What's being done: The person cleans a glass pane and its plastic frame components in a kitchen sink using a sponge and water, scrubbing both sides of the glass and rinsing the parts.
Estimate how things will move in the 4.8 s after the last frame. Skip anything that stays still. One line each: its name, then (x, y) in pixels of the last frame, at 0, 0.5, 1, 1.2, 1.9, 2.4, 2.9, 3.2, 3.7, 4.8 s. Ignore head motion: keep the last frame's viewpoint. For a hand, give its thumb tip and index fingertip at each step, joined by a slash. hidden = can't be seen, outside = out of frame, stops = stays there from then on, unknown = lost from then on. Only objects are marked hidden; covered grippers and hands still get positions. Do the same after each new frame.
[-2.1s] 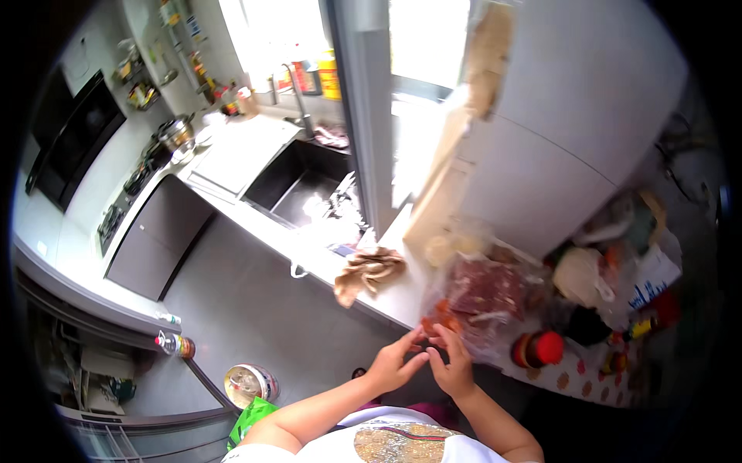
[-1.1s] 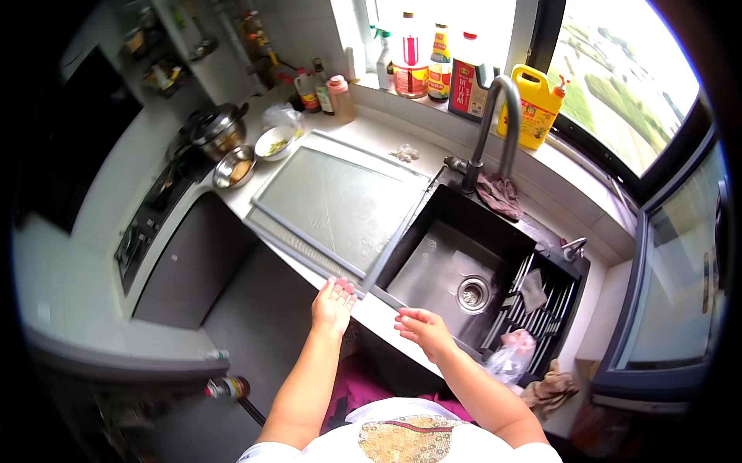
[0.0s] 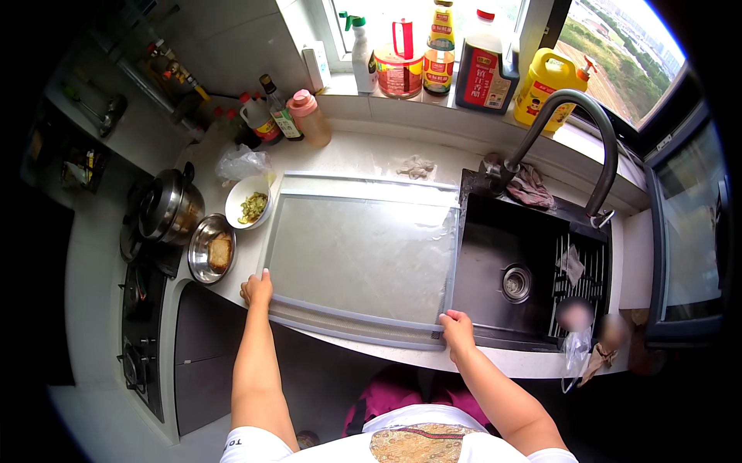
clear glass pane with plastic edge trims: (362, 252) (376, 261) (438, 293) (456, 294) (458, 288) (475, 278) (475, 277) (483, 276) stops
grey scouring sponge: (570, 265) (570, 265) (570, 265) (570, 265) (570, 265) (570, 265) (570, 265) (564, 259) (513, 273) (449, 292)
left hand: (265, 271)/(252, 276) (274, 282)/(264, 299) (311, 321)/(306, 343) (359, 343)/(373, 319) (422, 374)/(419, 324) (418, 357)/(420, 308) (416, 353)/(422, 303) (410, 360)/(417, 310) (424, 362)/(425, 314) (430, 363)/(427, 316)
right hand: (441, 314)/(445, 313) (469, 305)/(467, 324) (522, 341)/(516, 356) (537, 331)/(532, 347) (528, 307)/(530, 310) (468, 216)/(482, 195) (491, 221)/(493, 209) (561, 269)/(569, 259) (515, 283)/(518, 277) (450, 317)/(442, 290)

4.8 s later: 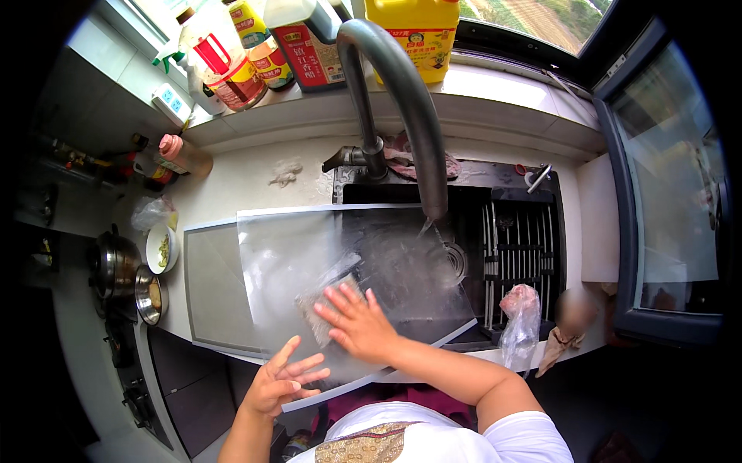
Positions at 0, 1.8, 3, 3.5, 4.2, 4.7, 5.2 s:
grey scouring sponge: (327, 307) (330, 211) (391, 218) (440, 272) (383, 320) (305, 356) (372, 349)
left hand: (299, 389)/(298, 339) (281, 331)/(281, 316) (282, 333)/(284, 316) (282, 329)/(282, 313) (281, 329)/(280, 312) stops
right hand: (332, 333)/(319, 306) (324, 226)/(324, 204) (391, 226)/(393, 210) (432, 281)/(435, 264) (379, 339)/(376, 312) (314, 380)/(298, 352) (377, 375)/(364, 360)

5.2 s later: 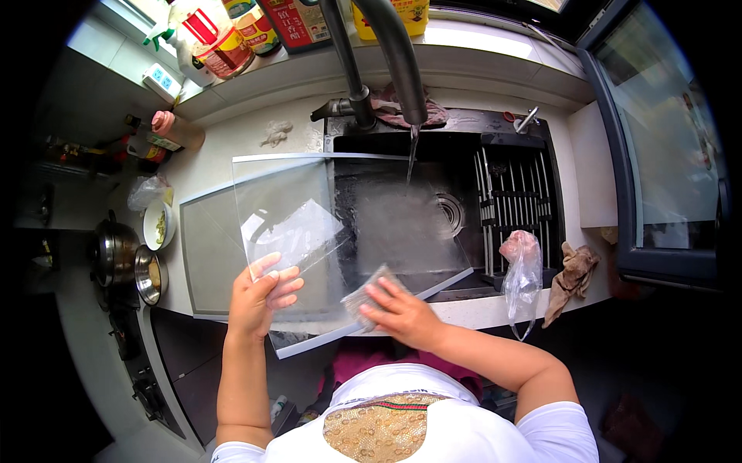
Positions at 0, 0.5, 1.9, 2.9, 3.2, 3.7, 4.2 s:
clear glass pane with plastic edge trims: (342, 241) (342, 240) (339, 250) (326, 238) (350, 191) (417, 159) (437, 149)
grey scouring sponge: (371, 297) (407, 290) (437, 203) (444, 171) (493, 139) (545, 142) (566, 108)
left hand: (274, 273)/(276, 258) (274, 274)/(275, 257) (267, 280)/(270, 266) (221, 321)/(221, 294) (240, 260)/(245, 246) (296, 190)/(295, 211) (315, 194)/(320, 213)
right hand: (378, 326)/(363, 308) (413, 310)/(407, 302) (435, 197)/(442, 204) (433, 171)/(435, 177) (481, 135)/(480, 142) (537, 131)/(536, 138) (555, 100)/(557, 106)

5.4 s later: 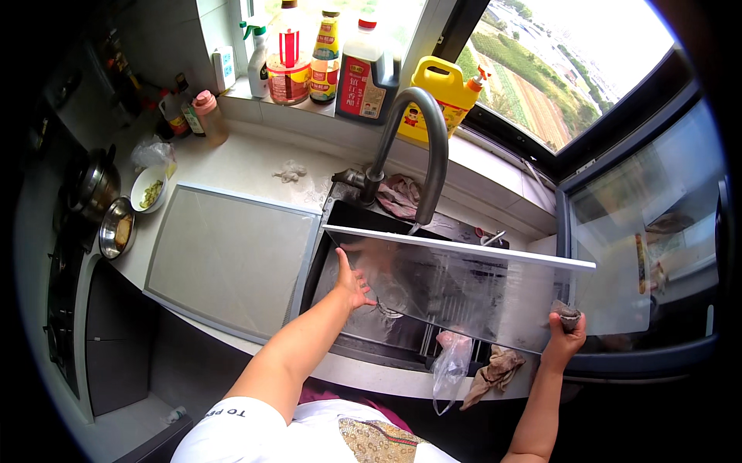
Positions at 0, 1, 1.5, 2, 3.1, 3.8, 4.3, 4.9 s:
clear glass pane with plastic edge trims: (458, 289) (433, 313) (418, 333) (382, 324) (358, 312) stops
grey scouring sponge: (566, 315) (486, 349) (451, 373) (360, 347) (350, 273) (327, 256) (309, 286) (346, 256)
left hand: (336, 247)/(360, 274) (458, 341)/(417, 271) (445, 356)/(402, 294) (348, 337)/(339, 293) (317, 338)/(312, 302) (316, 335)/(312, 297) stops
right hand: (552, 313)/(561, 315) (470, 342)/(495, 352) (449, 369)/(460, 376) (371, 357)/(374, 354) (347, 275)/(349, 265) (331, 259)/(324, 248) (316, 302)/(301, 281) (343, 256)/(343, 248)

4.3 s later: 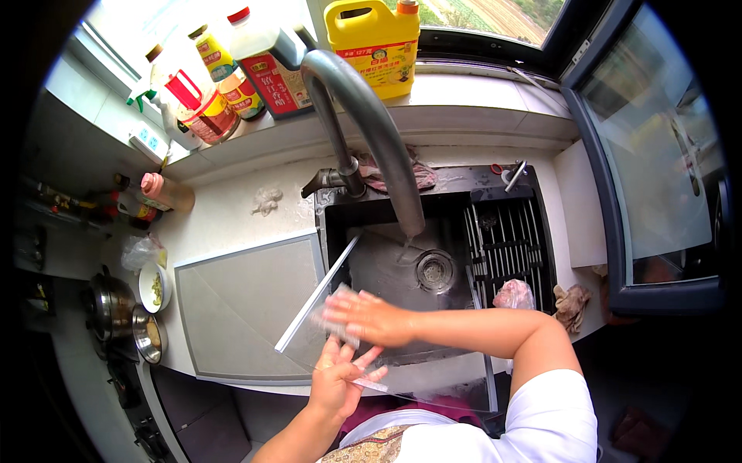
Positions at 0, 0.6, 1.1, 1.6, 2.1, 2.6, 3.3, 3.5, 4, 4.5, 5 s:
clear glass pane with plastic edge trims: (394, 324) (394, 325) (403, 323) (401, 328) (399, 327) (396, 326) (398, 325) (401, 328) (406, 332) (388, 335) (392, 368)
grey scouring sponge: (336, 315) (370, 251) (382, 321) (382, 305) (368, 272) (330, 335) (425, 369) (446, 372) (431, 322) (460, 309) (467, 319)
left hand: (359, 371)/(343, 328) (360, 371)/(342, 326) (355, 371)/(341, 327) (349, 372)/(339, 327) (350, 373)/(338, 328) (295, 327)/(344, 313) (306, 324)/(348, 318) (308, 323)/(349, 318) (336, 348)/(343, 323) (348, 408)/(341, 362) outside/(355, 423)
right hand: (350, 330)/(327, 312) (366, 253)/(365, 243) (392, 337)/(373, 314) (390, 316)/(376, 294) (377, 275)/(370, 261) (343, 343)/(321, 318) (437, 395)/(413, 366) (456, 396)/(432, 369) (434, 333)/(427, 311) (454, 318)/(461, 297) (465, 303)/(462, 319)

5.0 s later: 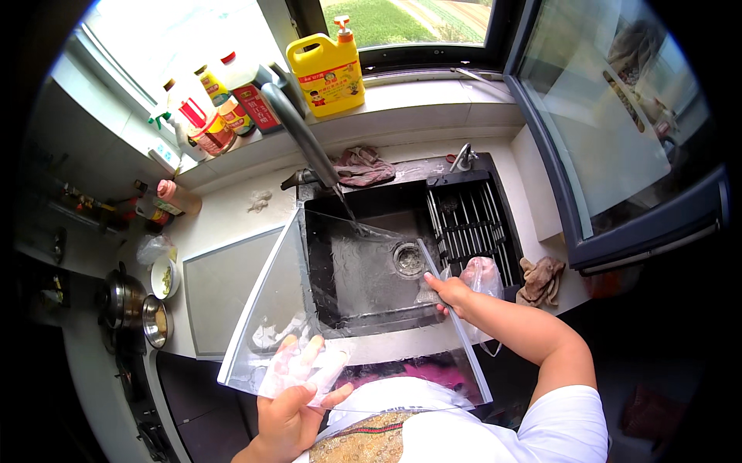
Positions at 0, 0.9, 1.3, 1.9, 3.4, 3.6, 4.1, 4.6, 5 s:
clear glass pane with plastic edge trims: (345, 318) (322, 333) (321, 326) (314, 304) (295, 287) (298, 291) (294, 293) (283, 288) (290, 285)
grey scouring sponge: (430, 292) (373, 262) (357, 238) (357, 310) (257, 231) (294, 231) (343, 266) (361, 317) (373, 273)
left hand: (311, 391)/(295, 339) (201, 343)/(259, 318) (258, 356)/(259, 318) (312, 352)/(281, 325) (331, 348)/(295, 328) (324, 349)/(291, 331) (321, 351)/(291, 330) (304, 345)/(274, 325) (307, 340)/(274, 318)
right hand: (424, 275)/(426, 293) (359, 253)/(368, 268) (344, 235)/(355, 246) (371, 331)/(351, 303) (254, 240)/(257, 227) (286, 244)/(288, 230) (348, 280)/(340, 266) (376, 330)/(359, 319) (380, 297)/(366, 285)

